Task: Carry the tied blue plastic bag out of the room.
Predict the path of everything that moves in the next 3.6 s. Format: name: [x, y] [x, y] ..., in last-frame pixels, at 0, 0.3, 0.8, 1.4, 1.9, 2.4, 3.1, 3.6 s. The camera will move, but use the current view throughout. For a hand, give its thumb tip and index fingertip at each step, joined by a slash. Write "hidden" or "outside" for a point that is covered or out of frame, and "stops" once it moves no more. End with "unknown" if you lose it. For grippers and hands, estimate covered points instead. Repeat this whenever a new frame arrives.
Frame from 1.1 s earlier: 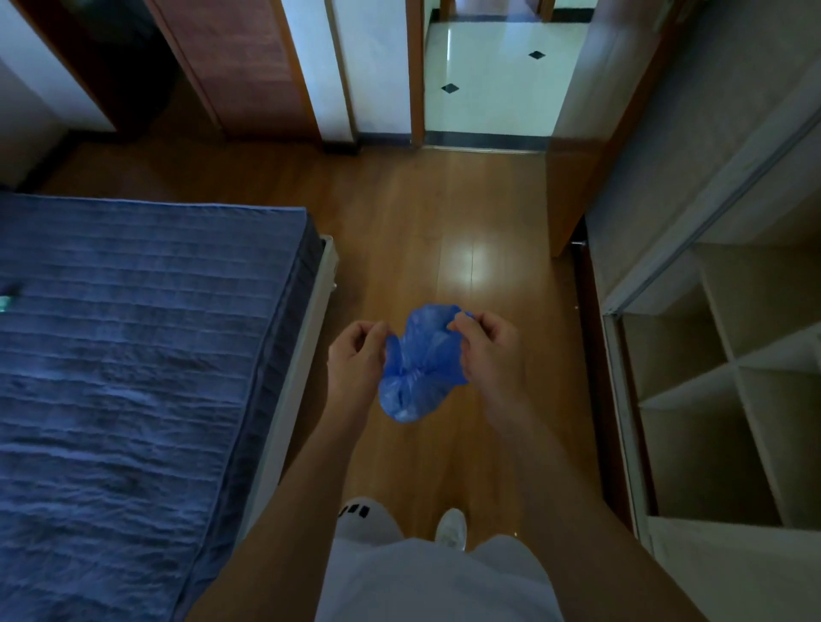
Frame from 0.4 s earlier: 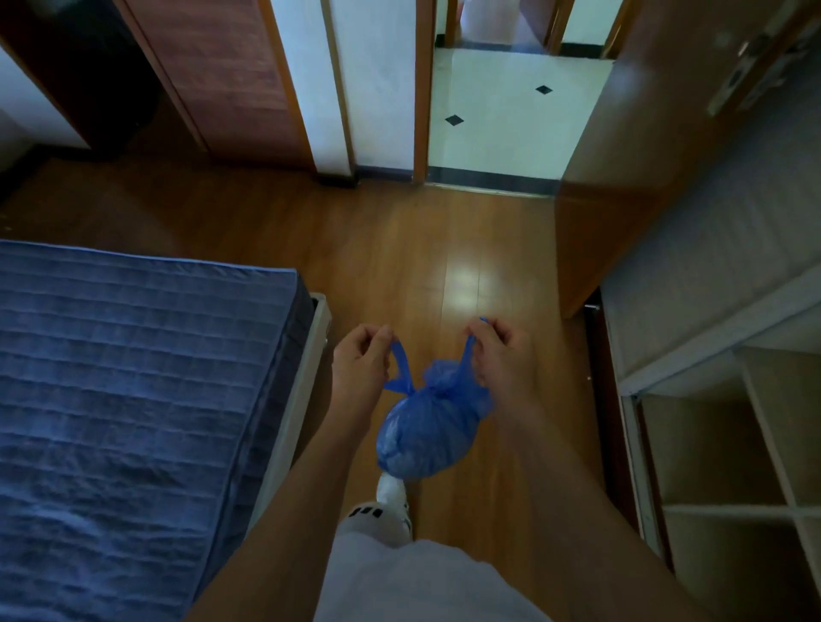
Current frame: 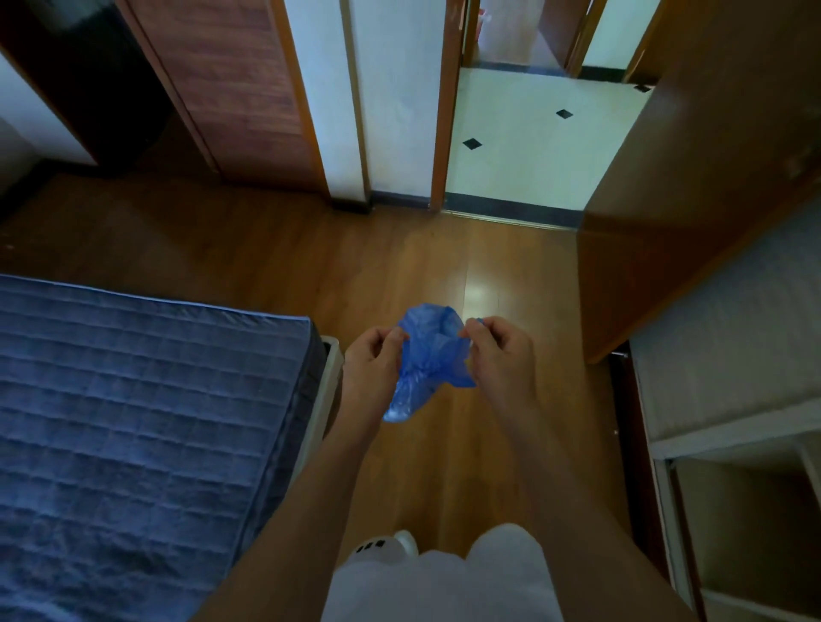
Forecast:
tied blue plastic bag: [428, 358] [420, 350] [450, 189] [419, 157] [368, 66] [378, 55] [370, 20] [376, 63]
left hand: [396, 333]/[407, 349] [382, 277]/[392, 292] [409, 166]/[417, 176] [381, 115]/[389, 123] [344, 61]/[350, 69] [350, 31]/[355, 36] [350, 7]/[352, 9] [362, 53]/[363, 55]
right hand: [468, 324]/[462, 345] [454, 266]/[447, 282] [466, 147]/[465, 156] [429, 100]/[427, 106] [392, 47]/[387, 54] [387, 15]/[383, 21] outside/[383, 8] [388, 47]/[391, 53]

